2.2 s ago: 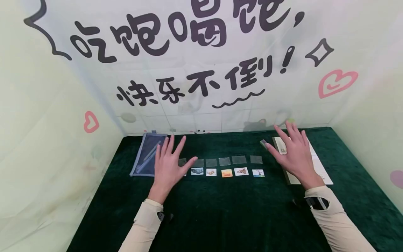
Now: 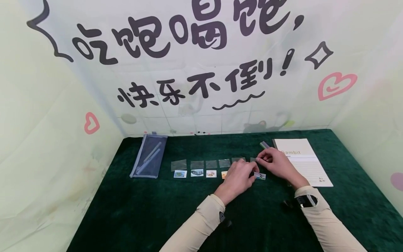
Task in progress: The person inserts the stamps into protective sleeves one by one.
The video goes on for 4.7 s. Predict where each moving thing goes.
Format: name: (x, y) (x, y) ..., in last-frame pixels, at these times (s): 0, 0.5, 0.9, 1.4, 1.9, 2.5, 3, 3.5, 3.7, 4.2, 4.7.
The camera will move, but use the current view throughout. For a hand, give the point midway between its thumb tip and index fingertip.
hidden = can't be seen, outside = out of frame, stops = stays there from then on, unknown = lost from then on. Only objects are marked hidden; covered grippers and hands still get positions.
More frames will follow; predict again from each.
white stamp with dark figure and blue-green base: (260, 176) (260, 176) (259, 173) (233, 165) (223, 163) stops
clear plastic stamp sleeve: (254, 160) (255, 161) (255, 163) (242, 164) (233, 170) (235, 169) stops
left hand: (260, 175) (260, 176) (256, 172) (234, 164) (223, 164) stops
right hand: (259, 160) (259, 162) (259, 160) (247, 161) (236, 170) (238, 171) stops

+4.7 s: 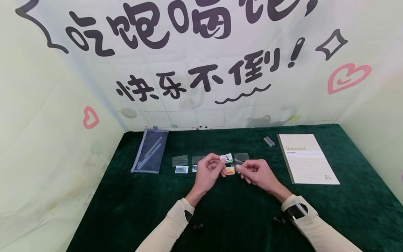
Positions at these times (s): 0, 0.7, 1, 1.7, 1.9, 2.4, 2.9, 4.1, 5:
white stamp with dark figure and blue-green base: (227, 158) (227, 159) (227, 159) (229, 159) (229, 160) (230, 162) (229, 162) (231, 165) (233, 166)
left hand: (225, 162) (226, 162) (226, 162) (228, 163) (228, 163) (229, 165) (228, 165) (230, 167) (231, 169)

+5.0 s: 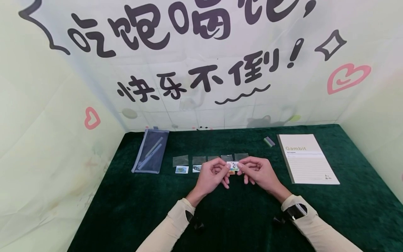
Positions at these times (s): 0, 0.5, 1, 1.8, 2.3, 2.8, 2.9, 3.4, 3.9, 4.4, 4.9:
white stamp with dark figure and blue-green base: (233, 166) (234, 166) (235, 165) (237, 166) (238, 168) (238, 168) (238, 168) (248, 158) (260, 164) stops
clear plastic stamp sleeve: (239, 166) (239, 166) (238, 165) (239, 166) (239, 167) (239, 168) (239, 168) (249, 158) (261, 164) stops
left hand: (231, 169) (233, 170) (232, 169) (233, 170) (234, 170) (235, 171) (235, 171) (239, 173) (242, 170) stops
right hand: (241, 166) (241, 166) (240, 166) (239, 167) (239, 167) (238, 168) (238, 168) (248, 157) (259, 164) (261, 166) (262, 162)

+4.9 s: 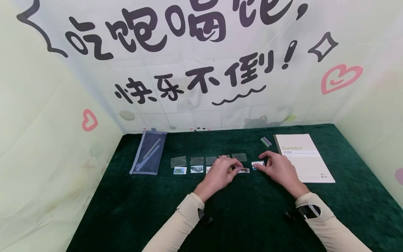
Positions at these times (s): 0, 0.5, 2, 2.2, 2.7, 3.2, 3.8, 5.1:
white stamp with reddish-brown picture: (243, 170) (244, 170) (220, 169) stops
clear plastic stamp sleeve: (239, 157) (239, 157) (230, 171) (230, 172) (232, 174) (233, 174) (234, 172) (233, 170)
left hand: (242, 170) (243, 169) (221, 166) (217, 166) stops
right hand: (259, 162) (250, 155) (235, 168) (233, 172) (233, 172) (235, 169) stops

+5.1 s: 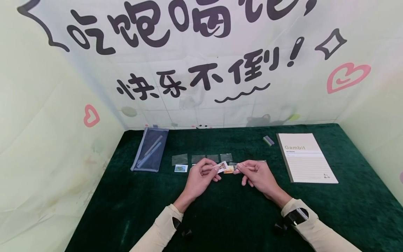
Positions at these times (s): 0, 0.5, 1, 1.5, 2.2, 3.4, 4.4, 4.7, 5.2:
white stamp with reddish-brown picture: (221, 167) (221, 166) (221, 166) (222, 168) (224, 169) (225, 170) (227, 174) (228, 171) (229, 175)
left hand: (218, 167) (218, 166) (218, 167) (219, 169) (220, 170) (221, 171) (224, 175) (224, 174) (225, 177)
right hand: (239, 166) (238, 167) (238, 167) (236, 170) (237, 168) (236, 169) (234, 173) (235, 170) (234, 174)

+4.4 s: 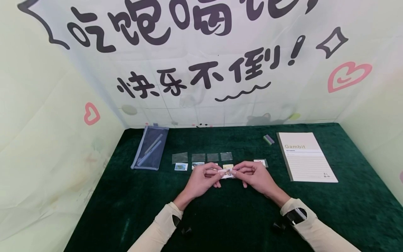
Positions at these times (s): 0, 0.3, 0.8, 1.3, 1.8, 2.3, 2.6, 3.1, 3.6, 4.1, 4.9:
white stamp with reddish-brown picture: (227, 173) (228, 170) (229, 174) (230, 175) (230, 175) (231, 175) (231, 175) (231, 176) (231, 176) (244, 164) (244, 163)
clear plastic stamp sleeve: (232, 173) (233, 170) (233, 173) (232, 174) (232, 175) (232, 175) (232, 175) (233, 176) (232, 176) (245, 164) (245, 163)
right hand: (234, 171) (235, 169) (234, 173) (233, 173) (232, 174) (233, 174) (232, 174) (232, 174) (232, 174) (245, 163) (243, 162)

